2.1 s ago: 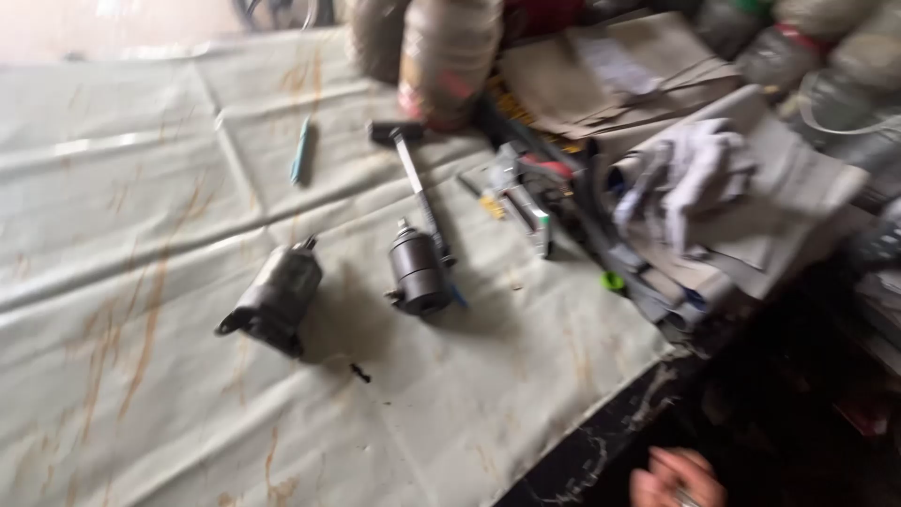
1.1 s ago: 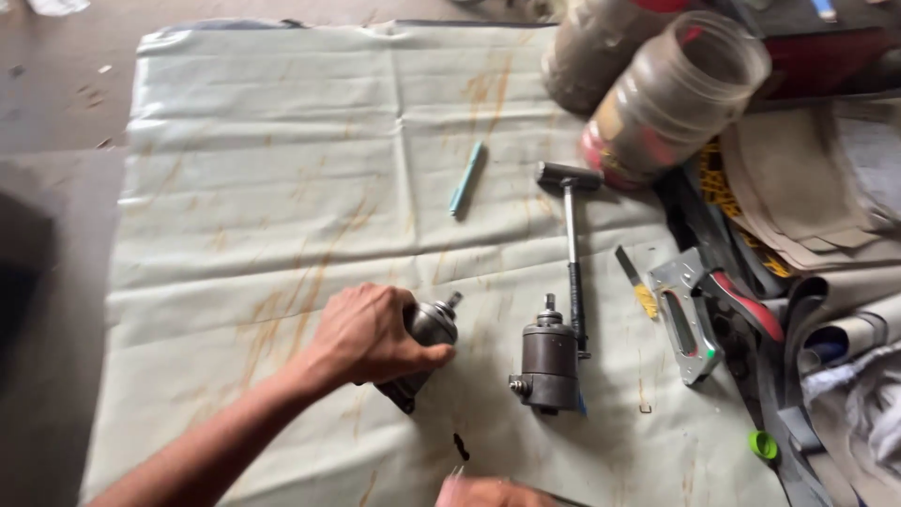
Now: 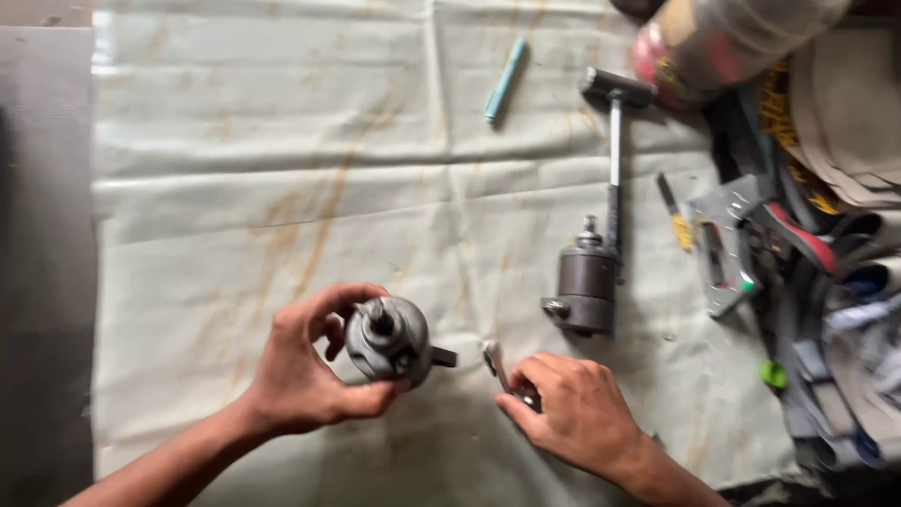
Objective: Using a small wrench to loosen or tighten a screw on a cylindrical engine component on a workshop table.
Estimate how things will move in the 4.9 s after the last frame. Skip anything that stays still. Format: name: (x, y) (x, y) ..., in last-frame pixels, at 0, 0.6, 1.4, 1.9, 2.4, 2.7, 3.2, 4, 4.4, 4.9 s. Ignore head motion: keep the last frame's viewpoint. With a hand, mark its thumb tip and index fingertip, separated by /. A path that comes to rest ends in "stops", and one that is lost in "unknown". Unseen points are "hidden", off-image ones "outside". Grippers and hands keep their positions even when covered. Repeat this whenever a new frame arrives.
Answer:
grey metal starter motor: (383, 342) (408, 345) (412, 354) (419, 361) (425, 358) (426, 361) stops
small open-ended steel wrench: (504, 377) (472, 433) (457, 444) (471, 439) (494, 420) (490, 420) (501, 408) (480, 455) (497, 428) (517, 393)
left hand: (398, 375)/(386, 299) (403, 402)/(383, 317) (403, 412)/(380, 325) (402, 417)/(381, 322) (430, 408)/(422, 327) (431, 405)/(427, 327) (430, 414)/(424, 342) (438, 406)/(431, 329) stops
right hand: (504, 404)/(521, 391) (480, 447)/(483, 446) (457, 447)/(472, 452) (466, 439)/(453, 410) (488, 418)/(459, 396) (486, 419)/(457, 401) (495, 410)/(463, 388) (483, 429)/(465, 443) (494, 414)/(472, 426) (513, 408)/(498, 415)

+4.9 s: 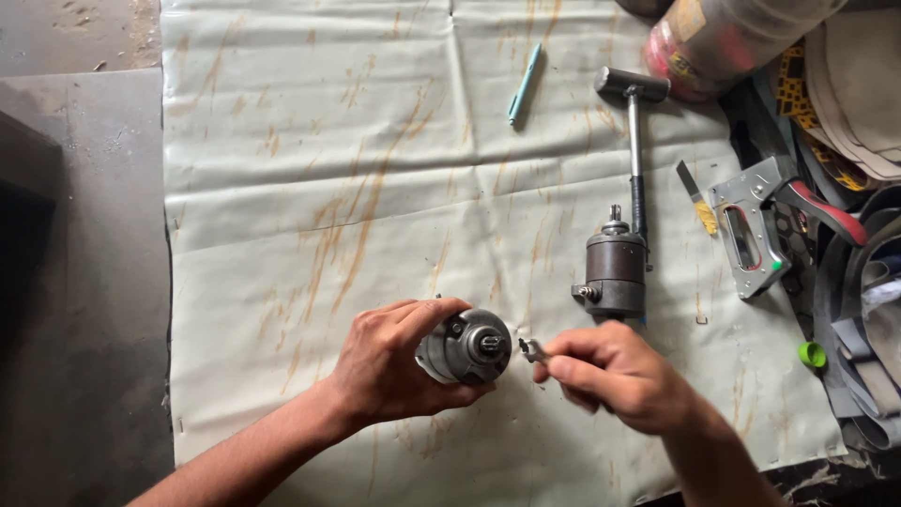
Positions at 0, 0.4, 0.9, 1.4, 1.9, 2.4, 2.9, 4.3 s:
small open-ended steel wrench: (552, 366) (513, 425) (524, 424) (556, 386) (511, 428) (521, 431) (540, 393) (549, 396)
right hand: (549, 379)/(535, 389) (512, 403)/(498, 415) (520, 394)/(507, 410) (546, 386)/(534, 396) (513, 407)/(500, 411) (520, 404)/(504, 409) (538, 388)/(527, 395) (535, 387)/(533, 391)

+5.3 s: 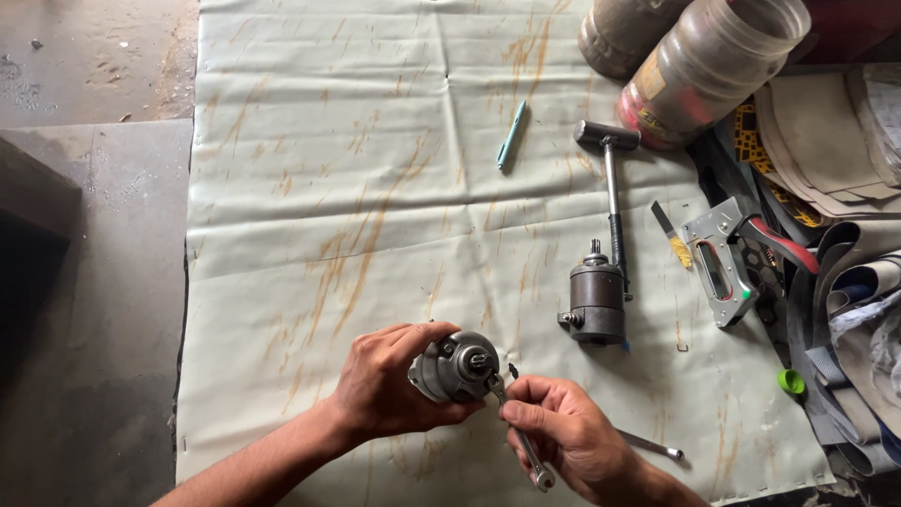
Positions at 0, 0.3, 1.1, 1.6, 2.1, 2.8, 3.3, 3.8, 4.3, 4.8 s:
small open-ended steel wrench: (520, 431) (523, 390) (512, 433) (539, 376) (504, 441) (539, 371) (499, 445) (536, 393) (507, 446) (527, 400)
right hand: (510, 406)/(502, 409) (522, 387)/(518, 392) (506, 412)/(505, 417) (533, 385)/(523, 385) (497, 413)/(487, 416) (537, 379)/(531, 381) (500, 416)/(490, 419) (537, 393)/(532, 397) (507, 424)/(499, 425) (528, 396)/(525, 400)

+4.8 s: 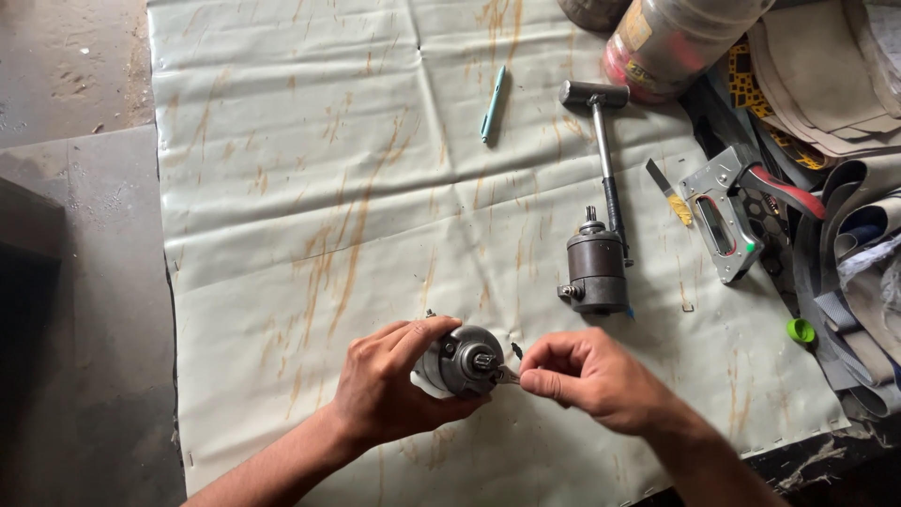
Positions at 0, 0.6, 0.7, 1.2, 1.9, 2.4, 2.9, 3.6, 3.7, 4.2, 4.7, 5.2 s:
grey metal starter motor: (460, 362) (461, 356) (462, 355) (462, 348) (439, 329) (419, 341) (427, 337) (431, 339) (432, 339) (430, 338) (427, 335) (428, 330)
small open-ended steel wrench: (527, 382) (521, 421) (519, 424) (529, 367) (587, 298) (472, 307) (453, 393) (449, 387) (449, 395) (455, 400) (484, 345) (484, 371)
left hand: (480, 392)/(457, 325) (481, 386)/(458, 319) (481, 385)/(459, 319) (482, 381)/(459, 314) (441, 356)/(447, 300) (405, 362)/(439, 318) (426, 372)/(437, 307) (434, 373)/(439, 307) (434, 375)/(439, 308) (435, 374)/(440, 310) (425, 372)/(440, 308) (432, 367)/(442, 308)
right hand: (527, 378)/(525, 382) (517, 394)/(513, 397) (511, 396)/(508, 399) (530, 366)/(532, 364) (580, 314)/(583, 281) (478, 309)/(473, 301) (455, 411)/(444, 402) (462, 409)/(435, 390) (463, 414)/(438, 396) (465, 422)/(447, 403) (513, 351)/(497, 342) (510, 385)/(503, 373)

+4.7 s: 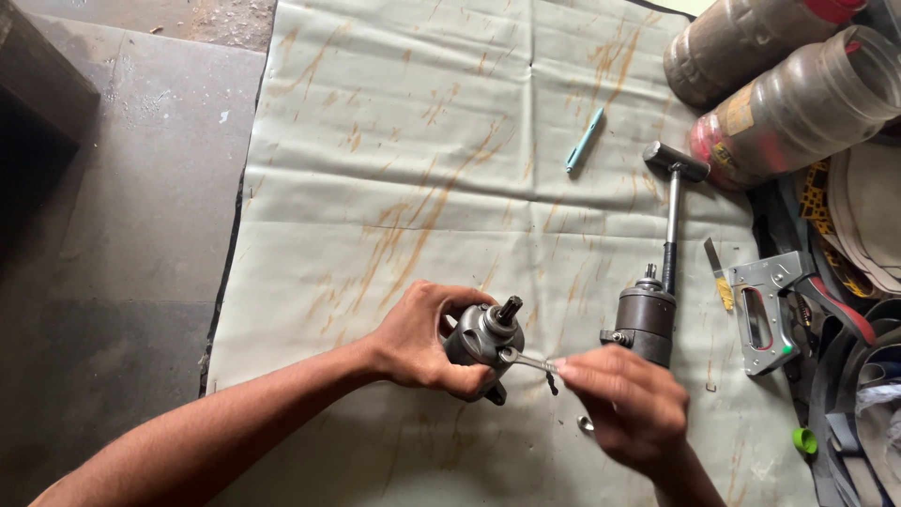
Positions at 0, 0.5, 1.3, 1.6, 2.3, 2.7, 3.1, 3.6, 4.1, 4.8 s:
small open-ended steel wrench: (545, 366) (554, 393) (510, 390) (528, 395) (568, 329) (566, 426) (539, 419) (551, 406) (563, 332) (564, 403)
left hand: (481, 375)/(497, 316) (489, 372)/(499, 317) (500, 376)/(499, 311) (496, 371)/(495, 310) (486, 383)/(498, 321) (496, 379)/(500, 318) (500, 381)/(500, 314) (499, 381)/(502, 317) (503, 386)/(507, 319) (509, 378)/(502, 310)
right hand: (568, 379)/(565, 368) (572, 413)/(581, 401) (506, 408)/(503, 389) (528, 413)/(526, 389) (579, 341)/(577, 328) (562, 427)/(588, 419) (527, 430)/(542, 422) (544, 423)/(561, 411) (578, 320)/(578, 307) (559, 416)/(584, 401)

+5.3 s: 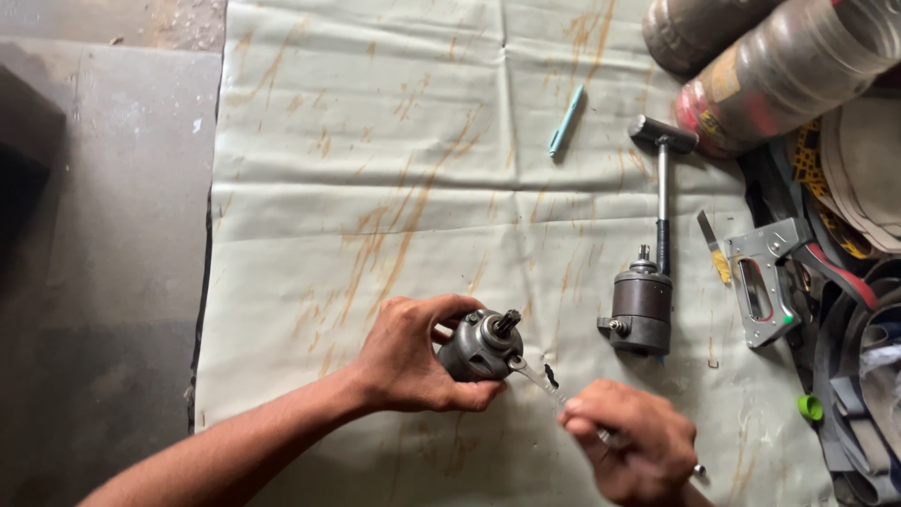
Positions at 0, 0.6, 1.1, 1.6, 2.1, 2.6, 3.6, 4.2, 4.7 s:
small open-ended steel wrench: (558, 396) (572, 353) (585, 348) (561, 358) (567, 350) (564, 354) (570, 349) (571, 344) (554, 334)
right hand: (566, 418)/(573, 404) (598, 348)/(600, 321) (619, 345)/(638, 309) (596, 354)/(597, 345) (613, 350)/(601, 342) (587, 370)/(575, 338) (598, 354)/(609, 312) (610, 342)/(615, 309) (596, 317)/(586, 290)

